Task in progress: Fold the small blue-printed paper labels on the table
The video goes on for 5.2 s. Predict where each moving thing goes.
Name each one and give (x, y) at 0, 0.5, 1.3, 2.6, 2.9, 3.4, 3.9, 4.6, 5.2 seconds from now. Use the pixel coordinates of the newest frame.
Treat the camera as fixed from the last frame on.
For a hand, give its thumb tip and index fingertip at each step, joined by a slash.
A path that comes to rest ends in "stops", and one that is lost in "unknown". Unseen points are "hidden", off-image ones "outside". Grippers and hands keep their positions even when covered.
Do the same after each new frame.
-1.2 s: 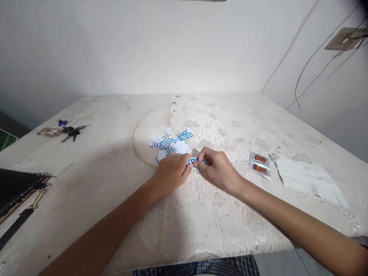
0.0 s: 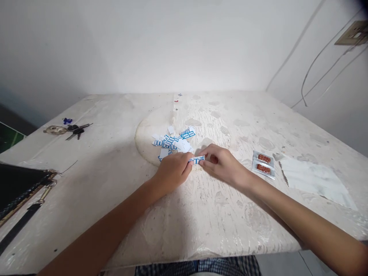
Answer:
blue-printed paper label: (188, 135) (188, 135) (184, 135) (196, 159) hidden hidden hidden hidden hidden
blue-printed paper label: hidden hidden hidden (187, 133) (187, 133) (186, 134) (187, 132) (201, 156) (197, 156)
right hand: (203, 163)/(199, 159) (203, 163)/(196, 161) (188, 130)/(183, 132) (200, 162)/(192, 156) (201, 164)/(193, 158) (190, 137)/(182, 132) (191, 134)/(195, 135) (202, 158)/(199, 163) (204, 159)/(194, 159)

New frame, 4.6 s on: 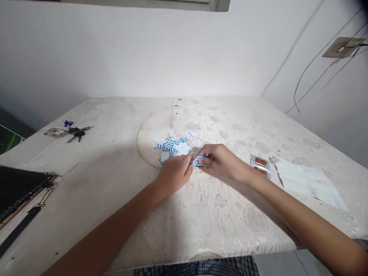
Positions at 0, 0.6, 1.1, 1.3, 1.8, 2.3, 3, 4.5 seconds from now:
right hand: (203, 161)/(200, 165) (205, 162)/(195, 161) (207, 165)/(195, 164) (205, 166)/(192, 163) (204, 164)/(196, 165) (202, 166)/(195, 167) unknown

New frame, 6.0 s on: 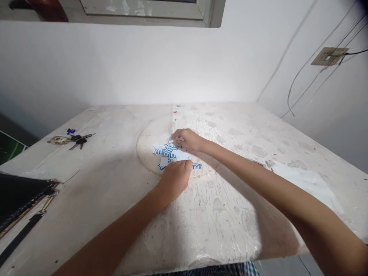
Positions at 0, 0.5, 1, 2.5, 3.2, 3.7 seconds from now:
white-backed paper label: (173, 139) (171, 136) (194, 166) hidden hidden hidden
blue-printed paper label: (181, 146) (181, 146) (181, 146) (182, 145) (195, 160) (196, 165)
right hand: (179, 142)/(173, 142) (174, 136)/(171, 139) (199, 165)/(202, 168) (188, 148)/(181, 146) (199, 161)/(202, 161) (200, 170)/(207, 167)

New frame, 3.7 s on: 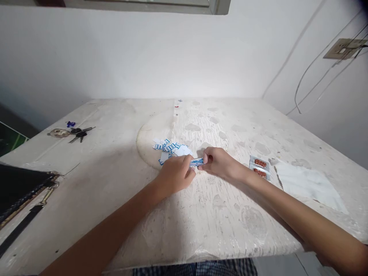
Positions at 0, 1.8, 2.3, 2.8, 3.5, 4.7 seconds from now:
blue-printed paper label: (158, 146) (158, 146) (158, 146) (158, 146) (154, 144) (196, 161)

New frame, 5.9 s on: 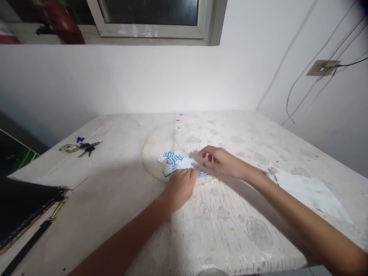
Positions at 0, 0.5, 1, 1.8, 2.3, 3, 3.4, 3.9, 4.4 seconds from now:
blue-printed paper label: (168, 154) (164, 153) (165, 147) (200, 172) hidden hidden hidden hidden hidden
left hand: (192, 178)/(193, 181) (191, 177)/(193, 180) (190, 178)/(193, 180) (190, 177)/(194, 177) (191, 178)/(193, 179) (191, 175)/(196, 172) (191, 174)/(196, 174) (195, 176)/(194, 179) (194, 177)/(194, 180)
right hand: (201, 165)/(197, 161) (168, 159)/(165, 154) (168, 153)/(169, 151) (211, 174)/(210, 177) (205, 173)/(205, 174) (207, 175)/(198, 174) (208, 176)/(199, 177) (195, 157)/(191, 159) (167, 160)/(160, 162)

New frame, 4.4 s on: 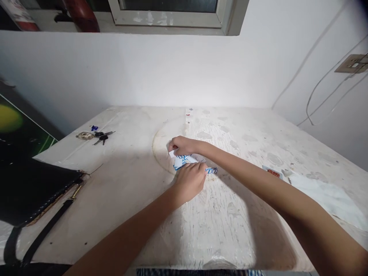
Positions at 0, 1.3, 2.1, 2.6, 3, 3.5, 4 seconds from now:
white-backed paper label: (172, 153) (210, 169) hidden hidden hidden hidden hidden
blue-printed paper label: hidden (189, 154) (189, 154) (189, 154) (183, 155) (211, 166) (210, 169)
right hand: (178, 153)/(171, 154) (222, 171)/(213, 172) (217, 171)/(213, 169) (207, 153)/(203, 154) (189, 158)/(183, 158) (216, 167)/(215, 167) (216, 172)/(219, 172)

